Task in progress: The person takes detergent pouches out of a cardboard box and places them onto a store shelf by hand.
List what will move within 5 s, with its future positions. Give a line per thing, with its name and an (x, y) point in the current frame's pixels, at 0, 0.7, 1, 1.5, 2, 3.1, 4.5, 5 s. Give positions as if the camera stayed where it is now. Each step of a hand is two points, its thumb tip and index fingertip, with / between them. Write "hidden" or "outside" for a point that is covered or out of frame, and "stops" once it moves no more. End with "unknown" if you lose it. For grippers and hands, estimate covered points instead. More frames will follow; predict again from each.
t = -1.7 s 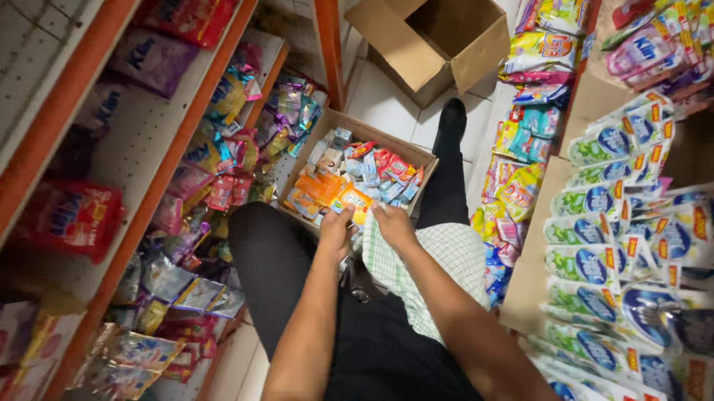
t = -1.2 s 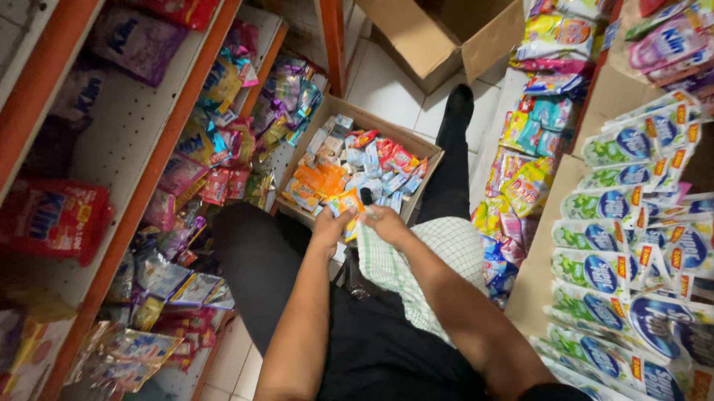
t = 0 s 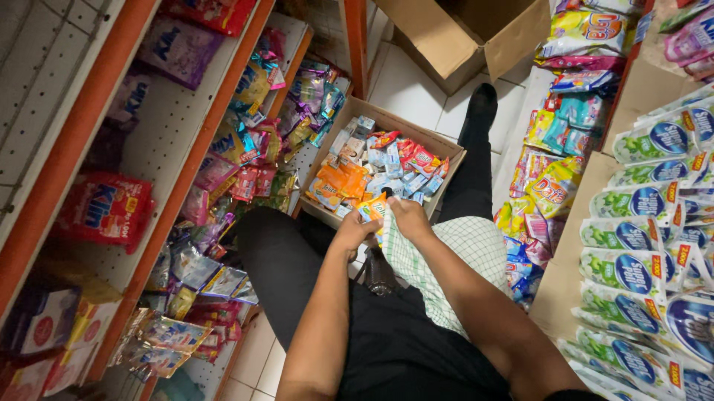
right hand: (390, 199)/(389, 208) (386, 205)/(380, 206) (392, 202)/(388, 202) (388, 214)/(384, 213) (391, 206)/(387, 209) (387, 206)/(389, 217) (376, 220)/(373, 219) (383, 204)/(389, 222)

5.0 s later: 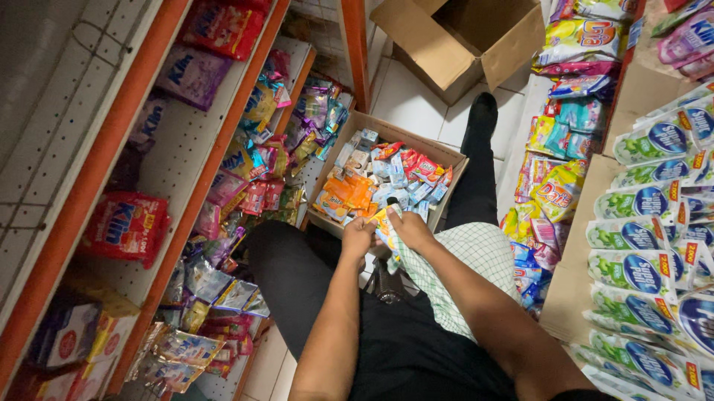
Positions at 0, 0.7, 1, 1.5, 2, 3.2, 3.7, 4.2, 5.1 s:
left hand: (376, 221)/(377, 225) (369, 216)/(373, 219) (374, 215)/(377, 214) (380, 219)/(381, 213) (394, 230)/(390, 221) (382, 224)/(376, 216) (396, 240)/(392, 233) (395, 235)/(391, 227) (376, 215)/(385, 221)
right hand: (389, 211)/(395, 227) (398, 203)/(404, 220) (395, 205)/(399, 219) (405, 199)/(402, 215) (404, 200)/(410, 215) (406, 196)/(402, 203) (406, 196)/(410, 211) (402, 201)/(405, 208) (403, 201)/(405, 215)

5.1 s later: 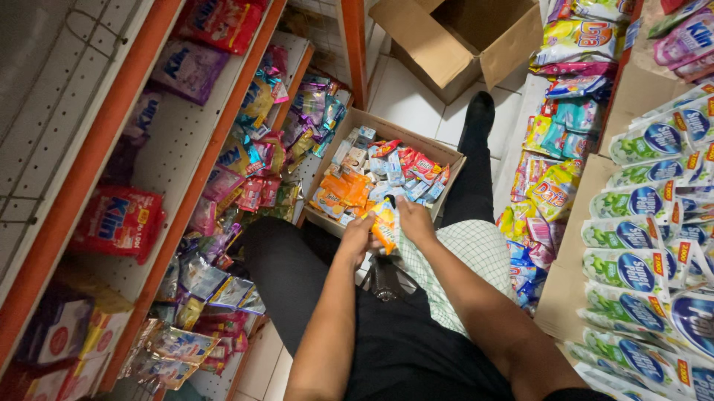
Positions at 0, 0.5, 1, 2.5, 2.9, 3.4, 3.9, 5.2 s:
orange Jelita soap packet: (383, 225) (362, 209) (362, 208) (359, 212) (380, 210) (360, 205) (365, 213) (385, 220)
left hand: (373, 214)/(381, 220) (355, 212)/(364, 215) (354, 214)/(363, 213) (344, 208)/(354, 209) (362, 211)/(368, 209) (345, 210)/(352, 208) (367, 220)/(373, 222) (370, 219)/(377, 222)
right hand: (399, 199)/(401, 213) (364, 230)/(368, 206) (363, 230)/(369, 201) (379, 225)/(372, 204) (399, 201)/(402, 208) (363, 236)/(361, 216) (370, 220)/(371, 200) (408, 200)/(411, 196)

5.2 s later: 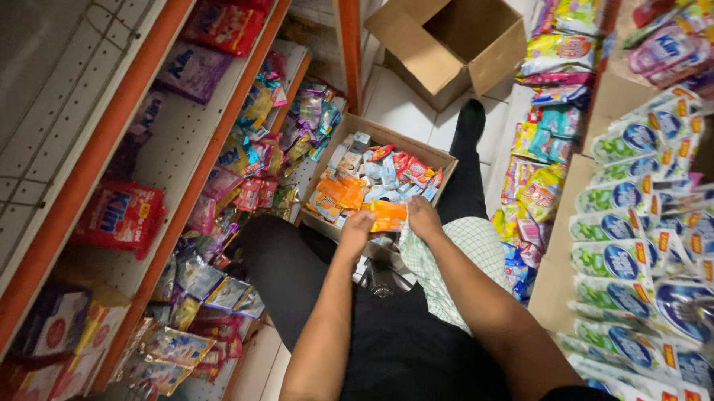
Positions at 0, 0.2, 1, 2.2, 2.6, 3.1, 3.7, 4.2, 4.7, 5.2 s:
orange Jelita soap packet: (386, 216) (360, 201) (331, 224) (257, 265) outside hidden hidden hidden hidden hidden
white green-checked cloth: (455, 265) (459, 260) (422, 270) stops
left hand: (372, 214)/(378, 218) (353, 204)/(358, 203) (332, 223)/(330, 220) outside outside outside outside outside outside outside
right hand: (408, 198)/(411, 195) (412, 194)/(418, 183) (352, 211)/(344, 210) (274, 236)/(273, 234) outside unknown

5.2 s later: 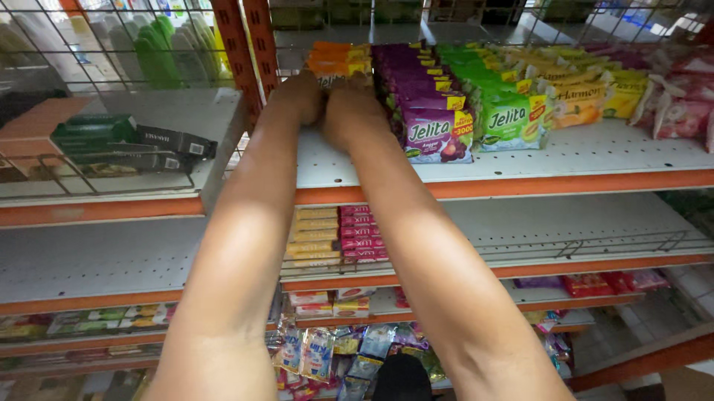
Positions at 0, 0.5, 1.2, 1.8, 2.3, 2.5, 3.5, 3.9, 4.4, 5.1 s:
left hand: (322, 102)/(311, 92) (324, 101)/(314, 94) (322, 106)/(317, 103) (314, 109)/(313, 104) (317, 95)/(308, 94) (327, 115)/(320, 110) outside outside outside outside
right hand: (330, 113)/(338, 89) (331, 121)/(328, 105) (324, 123)/(330, 112) (319, 126)/(334, 124) (323, 117)/(325, 112) (330, 141)/(334, 134) outside outside outside outside

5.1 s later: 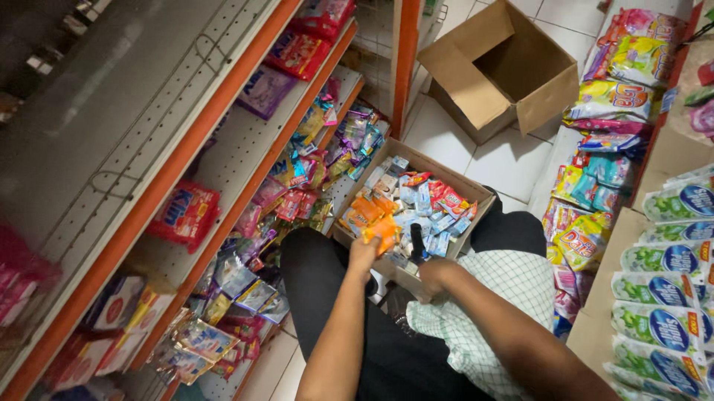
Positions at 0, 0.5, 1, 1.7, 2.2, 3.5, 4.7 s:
white green-checked cloth: (491, 310) (469, 316) (446, 302) (439, 298) (448, 300) (455, 298) (448, 301)
left hand: (377, 237)/(379, 233) (364, 246)/(371, 243) (396, 248)/(403, 251) (370, 231)/(382, 236) (380, 239)/(383, 237) (389, 247)/(397, 247) (392, 247)/(395, 242)
right hand: (423, 296)/(433, 284) (430, 258)/(428, 260) (392, 255)/(398, 233) (386, 247)/(390, 239) (391, 236)/(394, 230) (386, 229)/(391, 232) (386, 230)/(389, 234)

